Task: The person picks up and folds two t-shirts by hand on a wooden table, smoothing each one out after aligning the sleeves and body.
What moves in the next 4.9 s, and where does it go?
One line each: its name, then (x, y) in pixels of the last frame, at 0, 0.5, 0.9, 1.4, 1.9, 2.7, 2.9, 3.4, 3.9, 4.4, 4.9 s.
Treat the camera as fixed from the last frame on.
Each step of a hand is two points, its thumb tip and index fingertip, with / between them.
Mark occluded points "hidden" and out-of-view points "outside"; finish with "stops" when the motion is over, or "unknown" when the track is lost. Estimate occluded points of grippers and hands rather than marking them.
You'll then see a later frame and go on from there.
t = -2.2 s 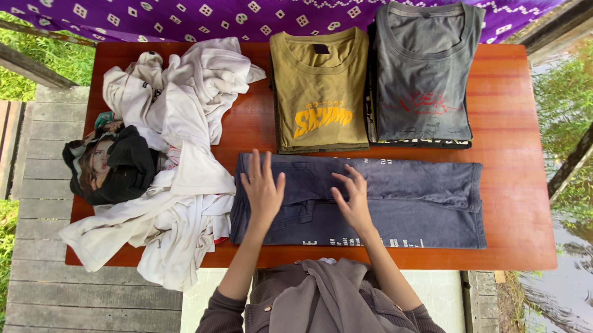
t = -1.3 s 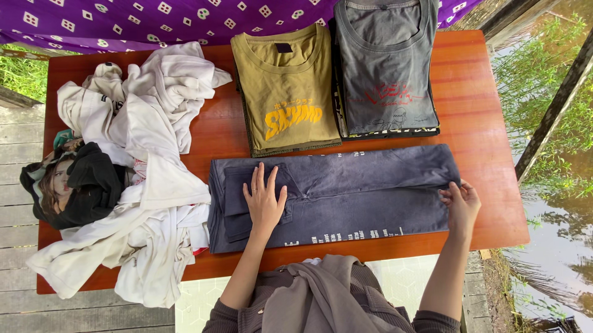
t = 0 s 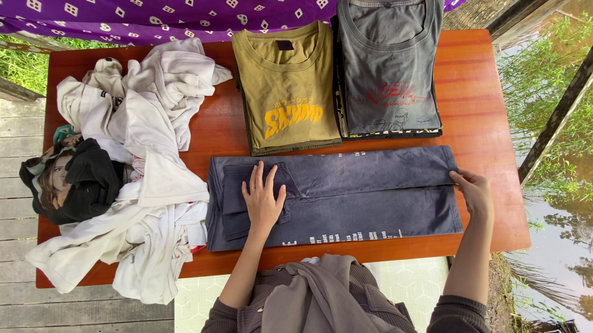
navy t-shirt with white print: (334, 198) (333, 196) (335, 197) (337, 193) (336, 195) (337, 193) (338, 193) (341, 194) (337, 195) (313, 194) (316, 196)
left hand: (283, 186)/(274, 168) (283, 185)/(273, 167) (275, 179)/(259, 160) (275, 177)/(258, 159) (325, 195)/(316, 170) (323, 198)/(319, 177) (274, 176)/(267, 165) (231, 162)/(223, 148) (287, 198)/(284, 178) (345, 211)/(348, 194) (381, 243)/(393, 221)
right hand: (452, 171)/(451, 169) (449, 160)/(460, 146) (381, 168)/(407, 149) (407, 166)/(428, 149) (342, 177)/(356, 153) (451, 179)/(464, 178) (443, 178)/(463, 177) (443, 179)/(460, 180) (441, 180)/(449, 175) (382, 190)/(393, 174) (373, 175)/(385, 149)

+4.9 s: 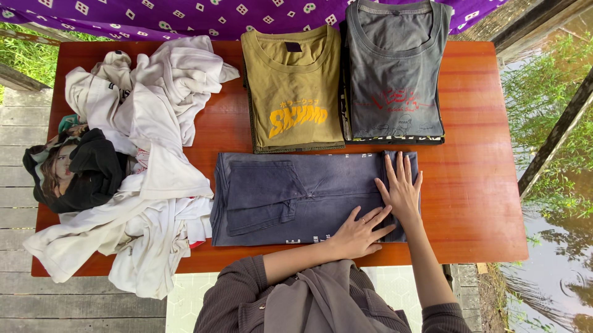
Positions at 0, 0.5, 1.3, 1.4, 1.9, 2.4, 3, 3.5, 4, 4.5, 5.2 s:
navy t-shirt with white print: (317, 198) (315, 196) (315, 192) (316, 191) (310, 197) (319, 199) (295, 200) stops
left hand: (380, 248)/(393, 226) (382, 228)/(387, 199) (388, 151)/(389, 149) (384, 148)/(385, 143) (401, 196)/(387, 156) (328, 190)/(328, 162) (257, 197)/(238, 187) (255, 203)/(245, 191) (250, 221)/(244, 200) (245, 193)/(236, 184) (278, 182)/(269, 162)
right hand: (375, 180)/(388, 155) (411, 185)/(429, 173) (412, 170)/(408, 161) (410, 165)/(404, 161) (416, 163)/(395, 156) (433, 157)/(418, 147) (346, 167)/(349, 160) (341, 179)/(347, 169) (338, 172)/(345, 157) (344, 163)/(349, 149) (317, 170)/(324, 153)

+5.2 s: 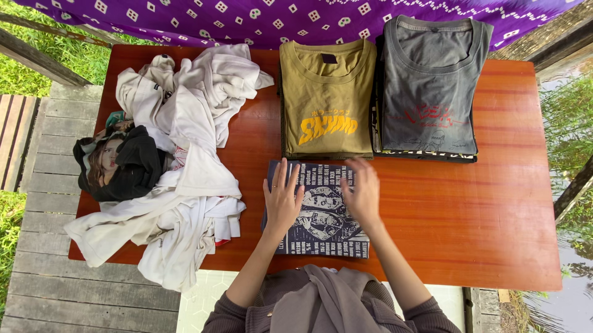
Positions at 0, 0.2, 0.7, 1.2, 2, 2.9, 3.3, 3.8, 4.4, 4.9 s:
navy t-shirt with white print: (319, 208) (315, 208) (319, 206) (318, 194) (320, 195) (305, 193) (305, 196) (305, 198) (310, 201) (311, 200)
left hand: (301, 186)/(295, 166) (300, 187)/(294, 165) (289, 181)/(290, 166) (256, 187)/(272, 169) (247, 184)/(251, 178) (270, 225)/(262, 227) (269, 230)/(264, 219) (268, 234)/(266, 221) (269, 208)/(260, 189) (271, 173)/(257, 161)
right hand: (341, 178)/(350, 162) (322, 198)/(331, 172) (276, 255)/(280, 219) (299, 219)/(297, 210) (388, 186)/(379, 179) (346, 221)/(352, 221) (350, 233)/(349, 220) (351, 235)/(351, 222) (353, 222)/(355, 212) (342, 166)/(350, 154)

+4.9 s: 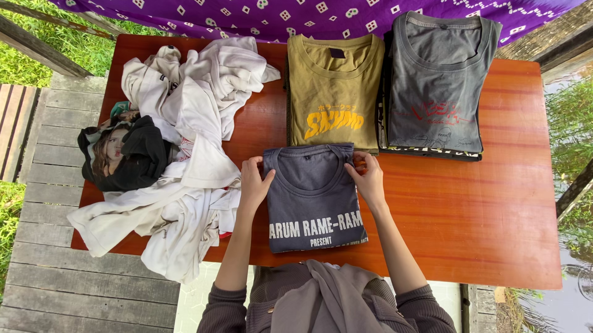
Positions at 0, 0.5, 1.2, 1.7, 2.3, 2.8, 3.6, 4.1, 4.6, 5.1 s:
navy t-shirt with white print: (313, 198) (314, 199) (314, 201) (314, 200) (314, 193) (314, 186) (312, 182) stops
left hand: (274, 170)/(260, 158) (271, 163)/(268, 159) (275, 167)/(274, 162) (272, 166)/(273, 161) (271, 165)/(268, 151) (274, 152)/(272, 136) (269, 141)/(265, 129) (273, 139)/(272, 130) (310, 165)/(300, 142) (290, 182)/(272, 160)
right hand: (346, 165)/(354, 154) (350, 168)/(352, 162) (348, 163)/(350, 162) (346, 158)/(345, 166) (360, 152)/(353, 159) (356, 146)/(352, 146) (356, 139)/(353, 129) (360, 136)/(359, 130) (317, 174)/(328, 148) (340, 185)/(357, 165)

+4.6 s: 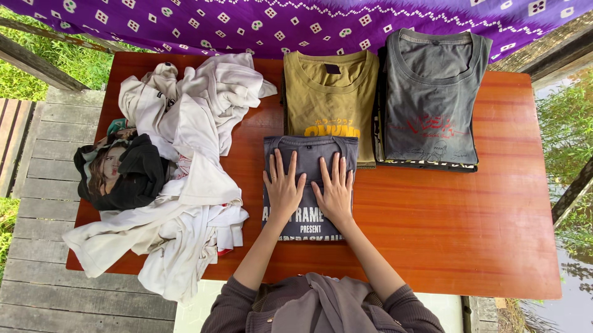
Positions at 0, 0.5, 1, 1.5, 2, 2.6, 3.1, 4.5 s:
navy t-shirt with white print: (309, 189) (310, 188) (308, 195) (308, 194) (309, 195) (309, 197) (308, 202) (323, 103)
left hand: (305, 174)/(295, 152) (286, 192)/(267, 171) (277, 193)/(268, 178) (269, 229)/(261, 228) (276, 213)/(264, 196) (287, 205)/(266, 183) (281, 208)/(270, 189) (287, 107)/(282, 92)
right hand: (312, 183)/(323, 158) (335, 193)/(352, 173) (343, 203)/(353, 184) (348, 233)/(354, 231) (350, 214)/(363, 197) (342, 201)/(354, 184) (336, 204)/(341, 183) (361, 115)/(364, 96)

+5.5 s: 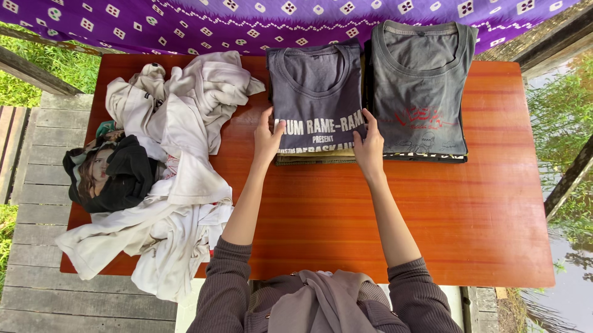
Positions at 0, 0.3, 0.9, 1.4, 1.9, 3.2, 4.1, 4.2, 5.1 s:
white t-shirt with red print: (188, 183) (188, 183) (188, 183) (188, 183) (188, 183) (317, 177) (274, 196) (273, 195) (271, 204)
left hand: (283, 123)/(274, 110) (280, 130)/(269, 113) (323, 127)/(315, 106) (318, 132)/(314, 114) (200, 179)/(174, 166) (309, 229)/(298, 205) (218, 193)/(220, 172) (216, 190)/(206, 171) (279, 148)/(275, 142)
right hand: (356, 133)/(365, 110) (353, 139)/(366, 116) (325, 133)/(337, 110) (326, 136)/(338, 115) (320, 152)/(328, 134) (422, 179)/(417, 150) (331, 212)/(324, 192) (342, 206)/(341, 186) (315, 201)/(312, 185)

